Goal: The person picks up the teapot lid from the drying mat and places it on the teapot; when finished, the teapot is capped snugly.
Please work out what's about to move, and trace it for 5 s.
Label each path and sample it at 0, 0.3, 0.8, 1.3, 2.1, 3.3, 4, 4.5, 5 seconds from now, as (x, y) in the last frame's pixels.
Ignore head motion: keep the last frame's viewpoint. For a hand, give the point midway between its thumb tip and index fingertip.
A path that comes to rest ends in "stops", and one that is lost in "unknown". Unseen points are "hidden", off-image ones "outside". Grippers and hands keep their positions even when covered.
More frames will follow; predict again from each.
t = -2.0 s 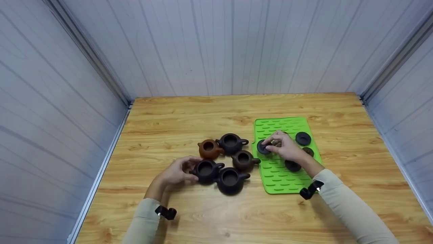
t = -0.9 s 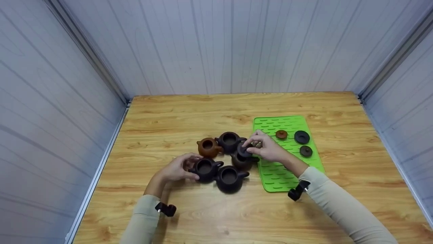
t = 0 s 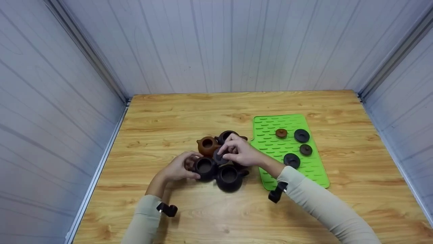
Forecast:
dark round teapot lid: (221, 157) (212, 159) (205, 161) (203, 163) (203, 165) stops
left hand: (200, 165) (199, 165) (199, 165) (199, 165) (200, 165) (197, 162) (194, 143) (201, 142) (203, 143)
right hand: (219, 155) (211, 158) (204, 158) (201, 161) (201, 164) (204, 162) (208, 165) (212, 164) (221, 157)

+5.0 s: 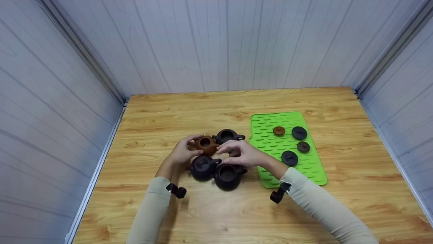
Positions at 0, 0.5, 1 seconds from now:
right hand: (219, 156) (230, 151) (243, 146)

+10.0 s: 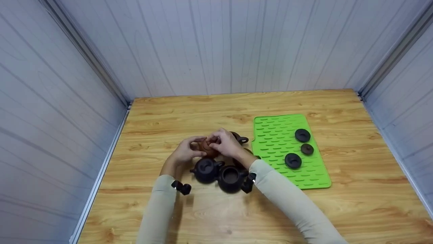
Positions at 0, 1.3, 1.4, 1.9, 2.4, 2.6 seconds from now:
right hand: (206, 143) (208, 142) (209, 142) (214, 141) (224, 140) (230, 138)

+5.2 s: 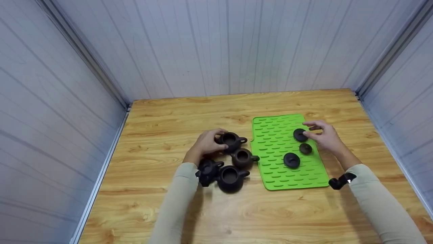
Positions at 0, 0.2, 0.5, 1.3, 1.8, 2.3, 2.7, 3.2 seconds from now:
dark round teapot lid: (300, 135) (300, 135) (300, 135) (301, 135) (301, 135) (301, 134) (299, 133) (291, 134)
right hand: (301, 126) (302, 127) (301, 129) (298, 132) (299, 132) (299, 131) (298, 131) (289, 133)

